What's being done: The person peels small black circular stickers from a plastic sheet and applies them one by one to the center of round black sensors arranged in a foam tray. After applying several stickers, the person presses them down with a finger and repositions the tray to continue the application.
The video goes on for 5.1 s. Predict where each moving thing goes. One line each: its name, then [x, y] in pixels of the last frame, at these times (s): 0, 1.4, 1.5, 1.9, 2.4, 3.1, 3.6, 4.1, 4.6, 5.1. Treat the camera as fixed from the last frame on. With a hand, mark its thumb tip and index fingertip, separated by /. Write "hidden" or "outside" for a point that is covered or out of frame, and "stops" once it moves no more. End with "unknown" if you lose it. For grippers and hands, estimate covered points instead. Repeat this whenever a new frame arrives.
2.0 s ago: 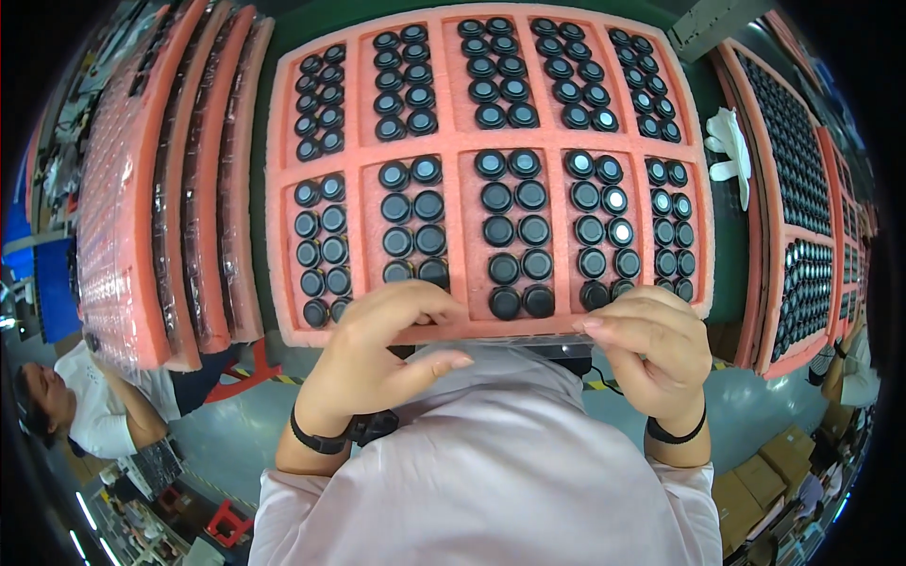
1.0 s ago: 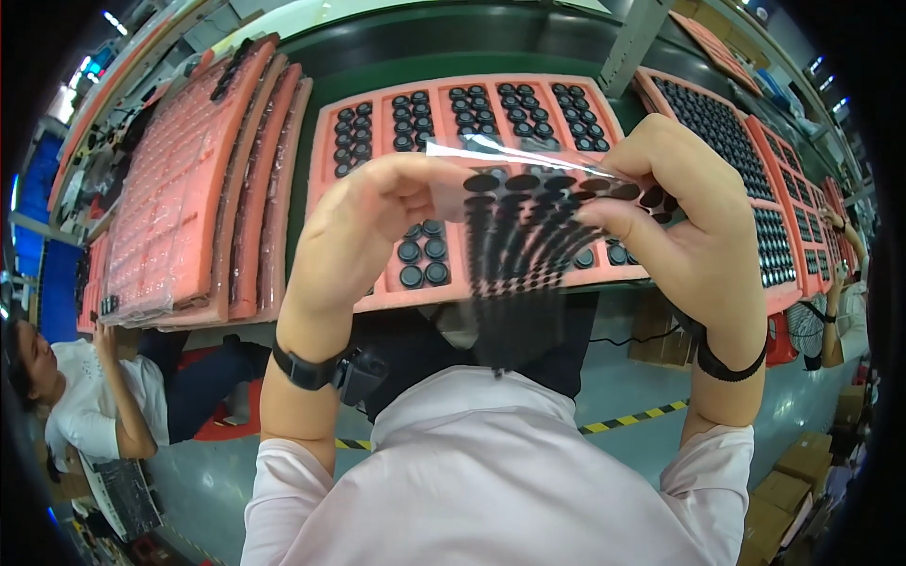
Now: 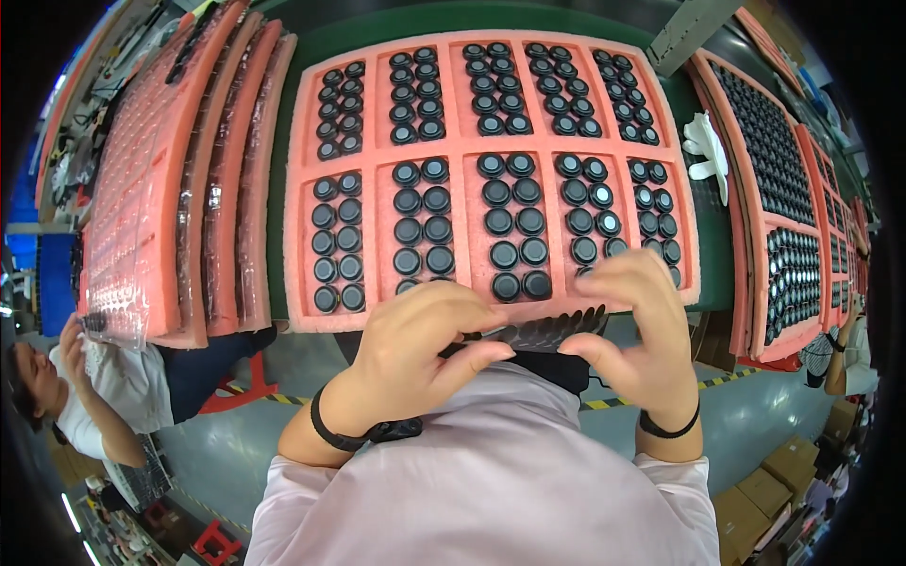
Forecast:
clear plastic sheet of black round stickers: [541, 333] [564, 327] [585, 322] [599, 312] [613, 303] [612, 303] [613, 303] [621, 278] stops
small black round sticker: hidden hidden [602, 346] [615, 225] [608, 231] [605, 232] [605, 234] [606, 221] stops
left hand: [507, 354]/[495, 315] [558, 350]/[539, 309] [568, 337]/[553, 299] [572, 311]/[579, 289] [578, 295]/[574, 286] [580, 293]/[575, 286] [581, 292]/[575, 285] [582, 287]/[580, 268] [587, 277]/[581, 252] [585, 279]/[578, 254]
right hand: [558, 334]/[575, 292] [581, 367]/[591, 358] [610, 347]/[621, 340] [626, 232]/[638, 216] [620, 239]/[628, 220] [619, 240]/[626, 222] [619, 243]/[624, 221] [626, 253]/[635, 227] [611, 274]/[624, 247] [608, 275]/[625, 248]

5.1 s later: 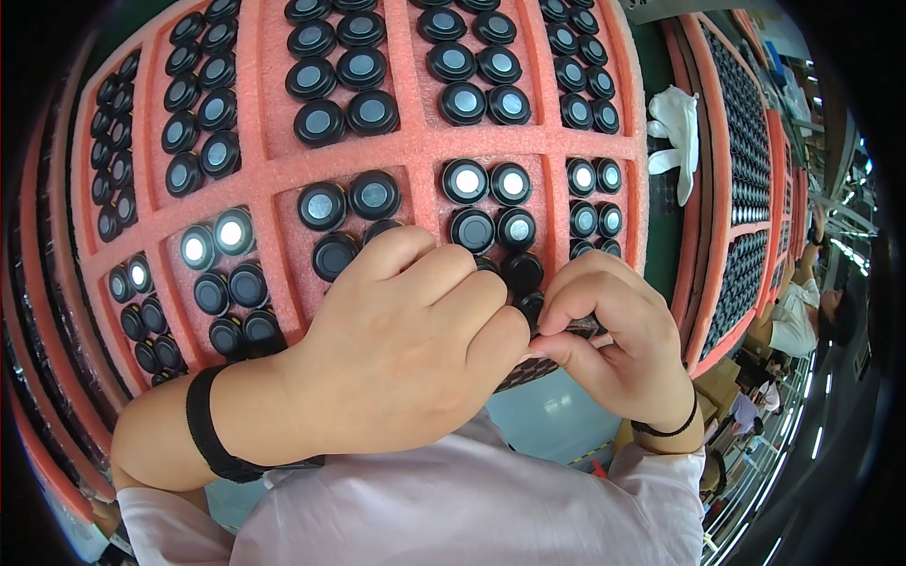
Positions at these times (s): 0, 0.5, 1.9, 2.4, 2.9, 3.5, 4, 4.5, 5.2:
clear plastic sheet of black round stickers: [532, 368] [528, 366] [534, 359] [533, 359] [532, 358] [527, 351] [518, 341] [520, 342] [537, 330]
left hand: [486, 362]/[476, 335] [476, 351]/[470, 327] [481, 351]/[469, 336] [482, 344]/[462, 333] [482, 341]/[463, 330] [471, 345]/[469, 318] [462, 324]/[477, 282] [457, 322]/[468, 289] [459, 326]/[462, 292]
right hand: [520, 356]/[549, 328] [525, 353]/[552, 328] [539, 234]/[548, 221] [536, 233]/[546, 221] [537, 233]/[545, 219] [546, 323]/[565, 287] [530, 306]/[553, 269] [538, 294]/[544, 278] [537, 242]/[571, 229]

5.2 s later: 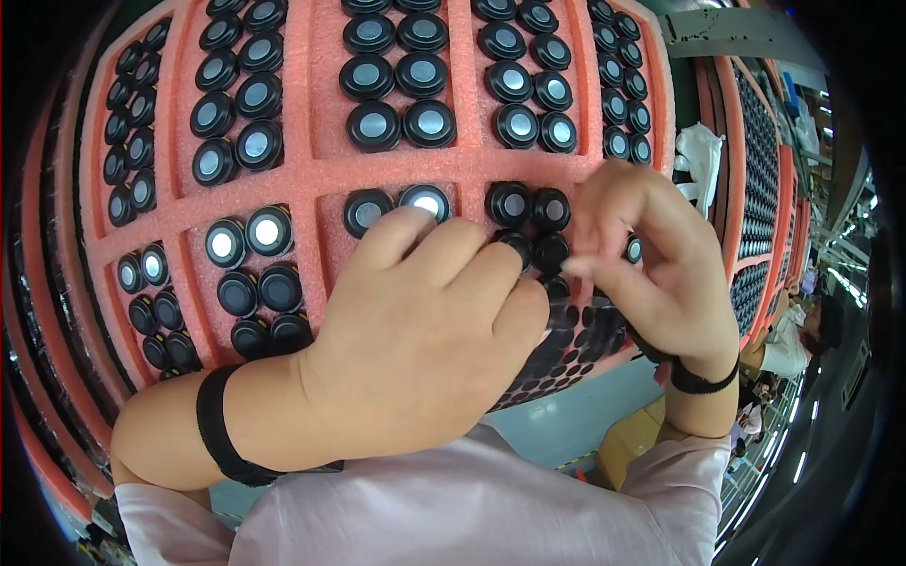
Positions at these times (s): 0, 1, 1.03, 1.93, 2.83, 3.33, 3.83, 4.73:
clear plastic sheet of black round stickers: [563, 351] [551, 350] [551, 350] [557, 357] [554, 357] [554, 360] [554, 358] [554, 374]
small black round sticker: [558, 266] [508, 202] stops
small black round sticker: hidden hidden hidden hidden [561, 321] [556, 209] stops
left hand: [489, 341]/[497, 310] [495, 339]/[483, 316] [495, 339]/[483, 316] [488, 344]/[490, 316] [484, 334]/[485, 309] [510, 335]/[490, 323] [504, 332]/[483, 322] [495, 355]/[491, 340]
right hand: [574, 269]/[612, 264] [531, 204]/[539, 188] [531, 202]/[538, 186] [559, 331]/[587, 315] [566, 322]/[611, 314] [574, 221]/[592, 198] [570, 220]/[583, 199] [591, 338]/[608, 309]

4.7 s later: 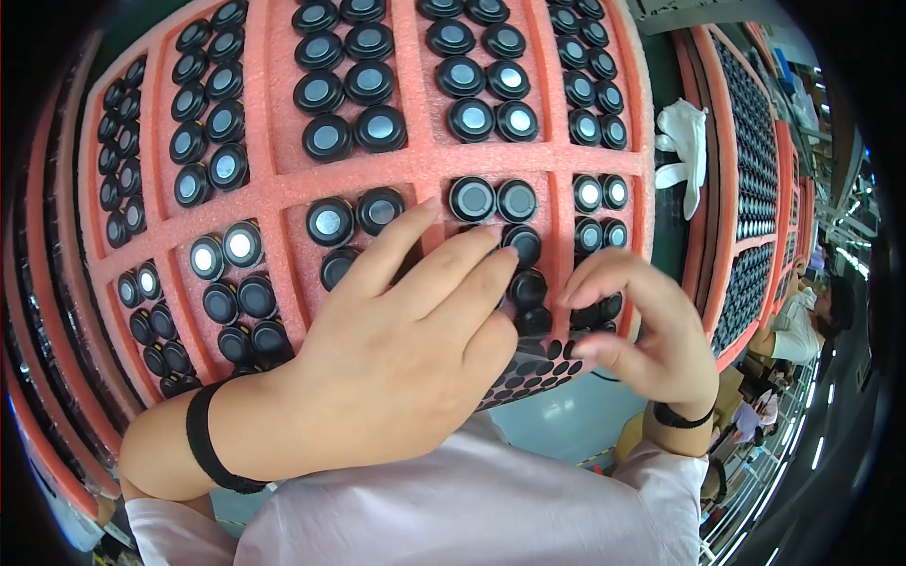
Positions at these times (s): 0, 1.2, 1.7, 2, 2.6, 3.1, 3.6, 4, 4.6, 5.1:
clear plastic sheet of black round stickers: [532, 371] [601, 368] [602, 361] [607, 356] [595, 345] stops
small black round sticker: hidden hidden hidden hidden [624, 300] [587, 237] stops
left hand: [470, 352]/[463, 338] [537, 373]/[559, 351] [547, 365]/[558, 350] [550, 355]/[556, 338] [546, 340]/[540, 325] [546, 346]/[536, 325] unknown
right hand: [573, 332]/[588, 300] [603, 348]/[631, 358] [613, 341]/[638, 347] [602, 338]/[646, 344] [617, 303]/[652, 300] [596, 248]/[612, 229] unknown

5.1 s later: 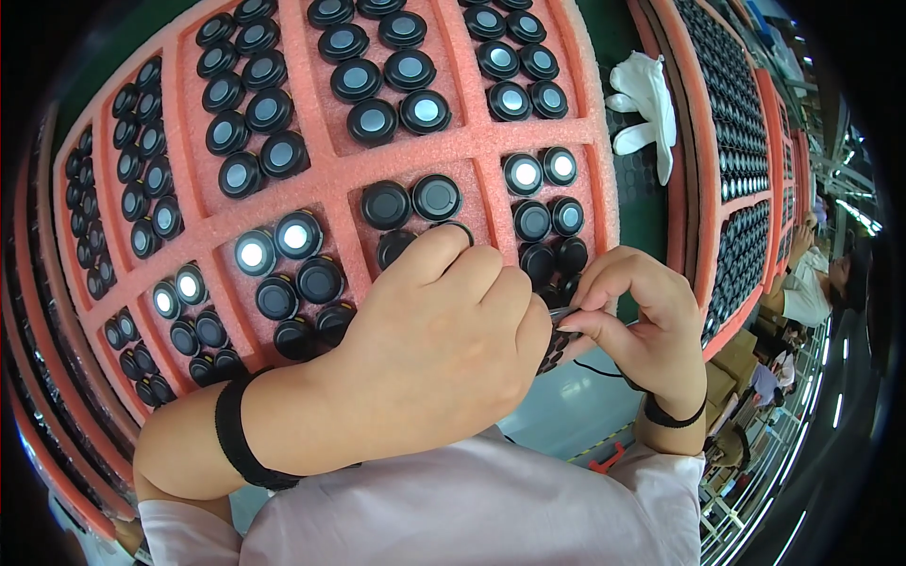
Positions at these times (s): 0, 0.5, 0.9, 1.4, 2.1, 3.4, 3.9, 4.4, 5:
clear plastic sheet of black round stickers: [558, 340] [562, 330] [559, 340] [545, 346] [555, 329] [555, 332] [554, 330] [534, 344] [536, 338]
small black round sticker: hidden hidden hidden hidden hidden hidden [564, 286] [554, 188] [526, 172]
left hand: [503, 341]/[498, 320] [503, 332]/[495, 317] [509, 344]/[500, 321] [512, 336]/[493, 331] [506, 324]/[490, 317] [510, 319]/[488, 322] [509, 307]/[486, 308] [503, 303]/[491, 280] [495, 305]/[482, 282]
right hand: [561, 328]/[590, 309] [564, 320]/[598, 288] [560, 324]/[591, 311] [555, 315]/[592, 329] [567, 307]/[598, 299] [557, 303]/[589, 294] [559, 302]/[593, 287] [566, 203]/[581, 187] [543, 180]/[555, 173]

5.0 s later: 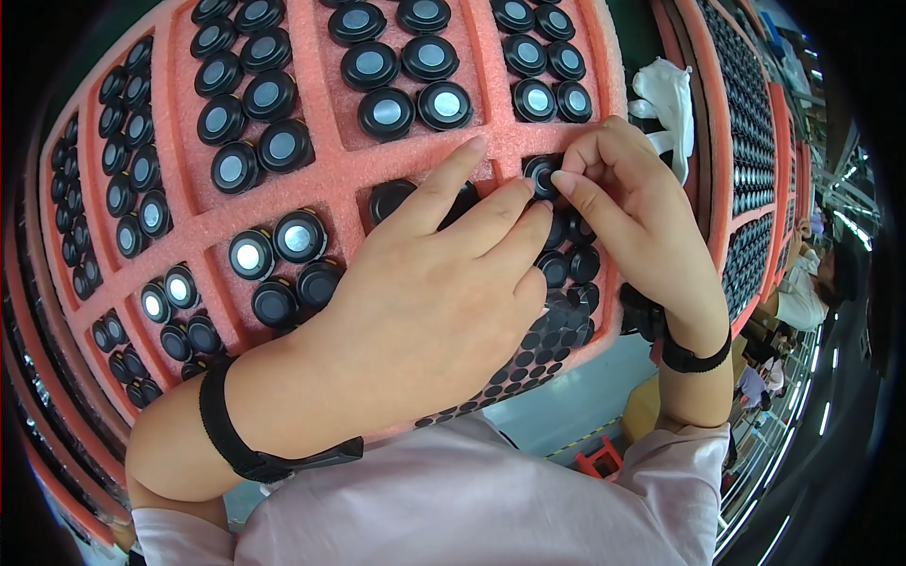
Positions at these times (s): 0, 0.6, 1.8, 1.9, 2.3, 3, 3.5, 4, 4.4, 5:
clear plastic sheet of black round stickers: [545, 347] [545, 347] [578, 339] [579, 339] [568, 338] [565, 350] [564, 343] [565, 348] [565, 350] hidden
small black round sticker: hidden hidden hidden hidden [581, 298] [576, 176] [577, 183] [574, 185] [577, 185] [579, 172]
left hand: [504, 311]/[492, 287] [505, 305]/[495, 283] [510, 340]/[514, 306] [511, 341]/[513, 310] [510, 326]/[504, 308] [543, 304]/[529, 286] [537, 310]/[518, 288] [538, 310]/[518, 287] [539, 308]/[521, 285] [545, 350]/[542, 327]
right hand: [560, 183]/[572, 177] [562, 179]/[573, 173] [561, 319]/[590, 302] [561, 319]/[591, 301] [573, 312]/[602, 299] [591, 180]/[599, 177] [585, 189]/[599, 183] [584, 189]/[596, 186] [583, 189]/[598, 172] [622, 226]/[622, 198]

